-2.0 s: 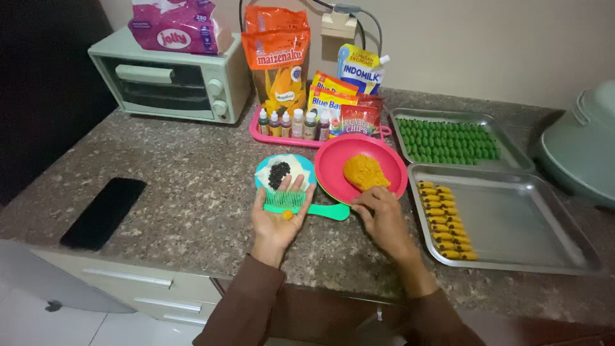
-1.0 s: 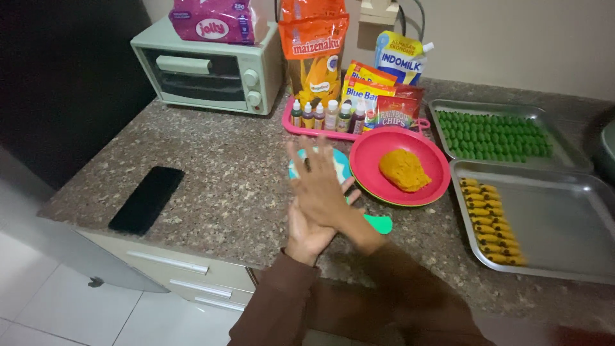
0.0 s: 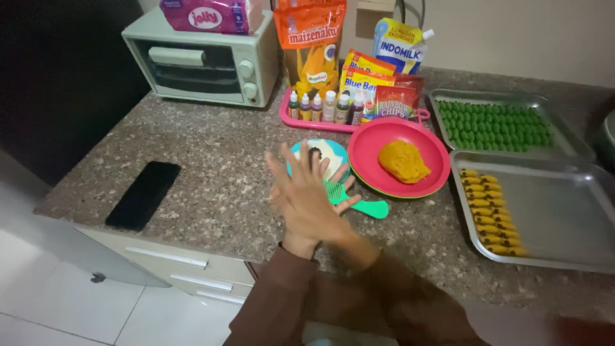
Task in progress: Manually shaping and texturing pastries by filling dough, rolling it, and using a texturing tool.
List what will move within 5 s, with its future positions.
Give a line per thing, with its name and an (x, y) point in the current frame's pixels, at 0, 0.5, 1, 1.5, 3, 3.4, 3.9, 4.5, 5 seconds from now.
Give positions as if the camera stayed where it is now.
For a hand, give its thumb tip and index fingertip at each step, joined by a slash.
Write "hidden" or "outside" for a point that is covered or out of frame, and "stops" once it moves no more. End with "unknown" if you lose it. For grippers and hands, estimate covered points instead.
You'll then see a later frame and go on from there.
green plastic comb: (343, 200) (325, 200) (343, 207) (380, 154) (351, 138) (352, 139) (345, 143) stops
left hand: (284, 185)/(292, 150) (271, 168)/(305, 158) (271, 164)/(308, 153) (315, 113)/(352, 104) (321, 117)/(349, 107) (324, 120)/(350, 112) (327, 123)/(351, 116) (319, 125)/(344, 116) (326, 125)/(350, 117)
right hand: (282, 176)/(282, 145) (282, 173)/(284, 144) (273, 198)/(268, 159) (349, 124)/(339, 95) (337, 154)/(335, 143) (336, 158)/(334, 143) (332, 160)/(331, 148) (330, 159)/(328, 146) (330, 159)/(328, 156)

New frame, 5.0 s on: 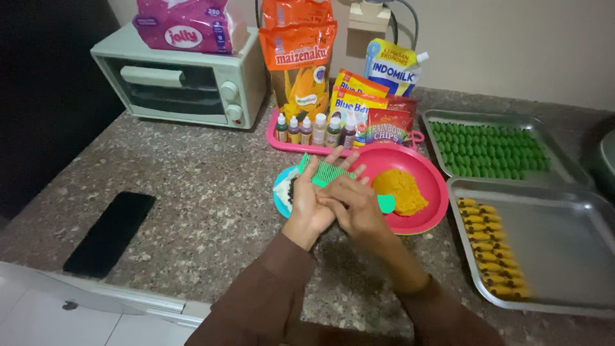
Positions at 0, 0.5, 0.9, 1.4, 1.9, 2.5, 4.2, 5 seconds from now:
green plastic comb: (338, 180) (336, 178) (337, 180) (335, 174) (340, 177) (338, 172) (358, 181) (346, 172)
left hand: (315, 157)/(340, 148) (317, 157)/(347, 151) (321, 156)/(353, 151) (305, 154)/(336, 147) (309, 154)/(341, 147) (304, 154)/(337, 145) (277, 172)/(288, 147) (297, 145)/(332, 131)
right hand: (319, 199)/(317, 195) (321, 203)/(316, 187) (321, 199)/(316, 192) (322, 198)/(316, 186) (326, 198)/(322, 191) (325, 202)/(319, 181) (318, 143)/(319, 110) (274, 190)/(277, 139)

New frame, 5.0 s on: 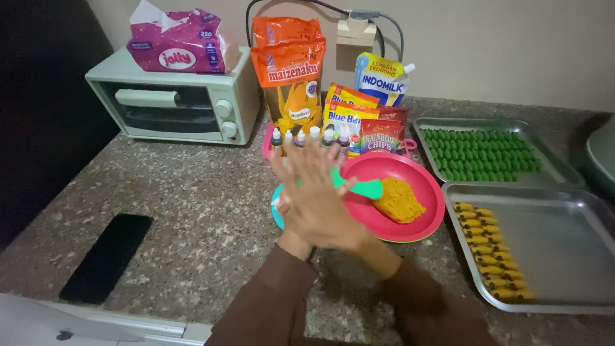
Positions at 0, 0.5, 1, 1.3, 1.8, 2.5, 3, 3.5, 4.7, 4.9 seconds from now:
green plastic comb: (341, 183) (356, 193) (376, 210) (371, 206) (340, 202) (330, 187) (326, 183) (349, 198) (328, 182) (327, 182)
small piece of yellow dough: hidden hidden hidden hidden hidden (321, 177) (308, 181) hidden (311, 172) (311, 176)
left hand: (291, 159)/(325, 143) (291, 158)/(323, 144) (309, 167)/(343, 154) (303, 165)/(340, 154) (324, 171)/(356, 163) (311, 166)/(330, 158) (289, 152)/(310, 146) (320, 171)/(352, 163) (294, 159)/(311, 159) (295, 161)/(318, 146)
right hand: (269, 205)/(271, 154) (296, 171)/(292, 133) (309, 166)/(312, 126) (299, 173)/(299, 138) (335, 149)/(334, 114) (322, 160)/(325, 139) (304, 186)/(303, 179) (323, 154)/(318, 148) (306, 185)/(306, 166) (307, 184)/(305, 175)

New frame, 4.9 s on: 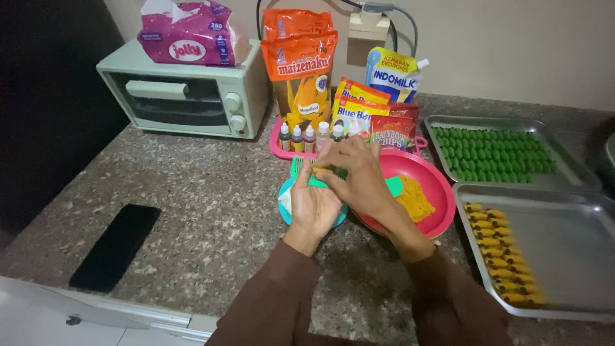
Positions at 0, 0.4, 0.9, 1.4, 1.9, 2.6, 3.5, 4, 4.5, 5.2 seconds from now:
green plastic comb: (338, 177) (336, 178) (336, 176) (313, 166) (296, 161) (300, 163) (297, 160) (307, 167) (309, 172) (297, 163)
small piece of yellow dough: (322, 171) (316, 172) (321, 167) (293, 158) (276, 154) (280, 156) (277, 154) (287, 157) (295, 160) (280, 157)
left hand: (306, 155)/(330, 140) (307, 156)/(329, 140) (308, 158)/(327, 139) (278, 148)/(297, 131) (263, 143)/(282, 128) (267, 144)/(288, 128) (263, 143)/(283, 127) (279, 147)/(300, 132) (277, 141)/(300, 137) (268, 145)/(286, 128)
right hand: (318, 178)/(316, 170) (317, 175)/(317, 169) (339, 167)/(334, 160) (344, 197)/(338, 191) (313, 208)/(314, 211) (308, 208)/(309, 207) (303, 209)/(306, 206) (283, 165)/(287, 163) (286, 164)/(287, 153) (312, 190)/(310, 184)

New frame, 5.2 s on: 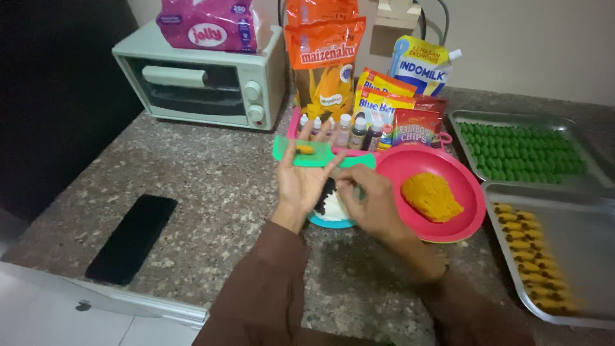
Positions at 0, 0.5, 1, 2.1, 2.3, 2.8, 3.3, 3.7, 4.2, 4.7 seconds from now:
green plastic comb: (322, 157) (328, 150) (323, 154) (301, 135) (298, 142) (304, 146) (363, 179) (363, 184) stops
small piece of yellow dough: (305, 150) (308, 143) (299, 146) (279, 129) (275, 137) (280, 140) (357, 167) (359, 169) (362, 175) hidden
left hand: (293, 137)/(311, 120) (297, 131)/(317, 115) (288, 139)/(313, 123) (265, 120)/(283, 101) (261, 124)/(280, 106) (268, 129)/(288, 109) (345, 149)/(369, 141) (350, 154)/(376, 151) (353, 158)/(379, 153) (347, 156)/(371, 146)
right hand: (338, 185)/(336, 179) (344, 201)/(341, 198) unknown

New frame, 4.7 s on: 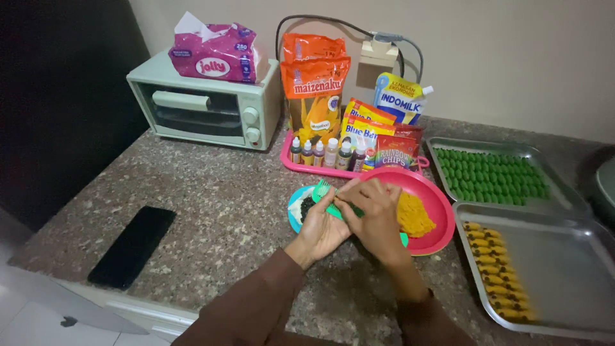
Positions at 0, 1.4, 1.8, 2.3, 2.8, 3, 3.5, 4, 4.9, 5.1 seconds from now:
green plastic comb: (348, 210) (338, 206) (340, 205) (357, 209) (378, 216) (377, 218) (374, 216) (375, 214) (301, 180) (305, 182)
small piece of yellow dough: hidden (328, 194) (331, 195) (352, 196) (426, 198) (488, 203) (492, 224) stops
left hand: (334, 185)/(355, 177) (317, 181)/(341, 170) (316, 182)/(339, 171) (329, 185)/(351, 174) (347, 191)/(373, 183) (349, 193)/(374, 186) (346, 192)/(371, 185) (344, 191)/(369, 182) (267, 171)/(286, 156) (270, 172)/(290, 157)
right hand: (335, 201)/(337, 198) (335, 196)/(334, 189) (334, 200)/(335, 192) (348, 198)/(351, 189) (423, 201)/(428, 193) (478, 206)/(482, 201) (493, 224)/(488, 219) (503, 221)/(493, 215) (342, 207)/(336, 201) (367, 192)/(361, 187)

